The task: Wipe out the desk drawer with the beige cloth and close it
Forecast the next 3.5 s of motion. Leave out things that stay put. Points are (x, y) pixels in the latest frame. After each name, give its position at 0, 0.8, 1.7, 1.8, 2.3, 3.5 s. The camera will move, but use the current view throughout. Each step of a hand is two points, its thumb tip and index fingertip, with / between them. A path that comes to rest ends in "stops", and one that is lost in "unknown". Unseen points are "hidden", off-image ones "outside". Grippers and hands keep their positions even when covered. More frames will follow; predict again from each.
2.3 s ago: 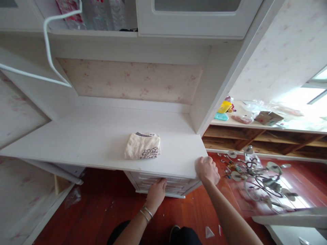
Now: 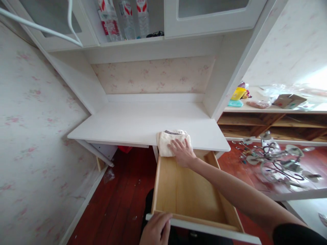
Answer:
beige folded cloth: (173, 144) (179, 168) (179, 164) (184, 165) (197, 169) (174, 191)
left hand: (168, 218)/(174, 214) (166, 210)/(171, 207) (166, 208)/(170, 205) (166, 208)/(170, 205) (167, 209)/(171, 206) (166, 210)/(170, 208)
right hand: (177, 156)/(169, 145) (180, 182)/(170, 170) (173, 170)/(171, 161) (180, 170)/(177, 161) (194, 177)/(189, 165) (166, 209)/(163, 189)

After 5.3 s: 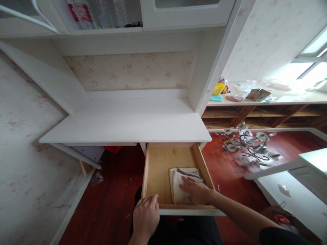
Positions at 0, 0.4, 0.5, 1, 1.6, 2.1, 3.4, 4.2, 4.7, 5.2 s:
beige folded cloth: (186, 185) (178, 181) (173, 181) (162, 174) (168, 158) (182, 159) (162, 179) (179, 158) (185, 170) (182, 184)
right hand: (190, 200)/(179, 185) (176, 194)/(170, 181) (170, 194)/(164, 180) (156, 183)/(152, 172) (166, 163)/(161, 156) (183, 165)/(177, 158) (153, 195)/(150, 179) (175, 164)/(173, 155) (182, 180)/(177, 169) (181, 200)/(174, 181)

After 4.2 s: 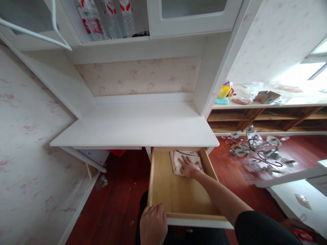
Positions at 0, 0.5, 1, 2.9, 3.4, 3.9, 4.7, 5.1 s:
beige folded cloth: (186, 163) (192, 176) (190, 191) (193, 183) (182, 192) (177, 179) (172, 164) (189, 162)
right hand: (182, 169)/(179, 159) (190, 187)/(184, 174) (189, 209)/(181, 188) (193, 199)/(183, 182) (179, 208)/(173, 191) unknown

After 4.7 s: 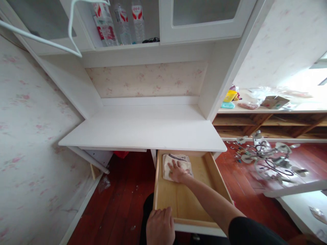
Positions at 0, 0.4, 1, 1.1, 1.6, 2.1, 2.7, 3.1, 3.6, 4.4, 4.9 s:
beige folded cloth: (177, 167) (195, 167) (203, 196) (200, 197) (174, 196) (174, 168) (195, 168) (201, 194) (184, 195) (177, 168) (196, 170)
right hand: (170, 173)/(168, 164) (191, 173)/(187, 163) (202, 214)/(193, 195) (197, 211)/(190, 193) (168, 212)/(164, 196) (165, 175)/(164, 164) (195, 177)/(190, 166) (204, 208)/(194, 193) (180, 208)/(174, 195) (177, 175)/(170, 166) (197, 179)/(190, 170)

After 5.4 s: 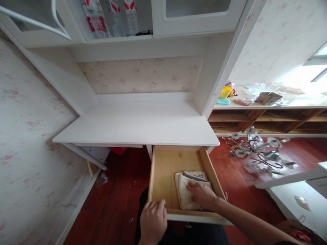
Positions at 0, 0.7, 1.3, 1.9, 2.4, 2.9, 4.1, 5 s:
beige folded cloth: (181, 170) (168, 180) (177, 161) (193, 182) (189, 191) (169, 188) (191, 170) (168, 188)

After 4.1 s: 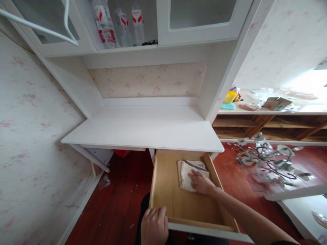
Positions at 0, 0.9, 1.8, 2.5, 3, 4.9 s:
beige folded cloth: (194, 176) (169, 194) (189, 167) (197, 199) hidden (196, 191)
right hand: (195, 187)/(188, 174) (167, 210)/(159, 198) (190, 176)/(182, 166) (206, 218)/(192, 203) unknown

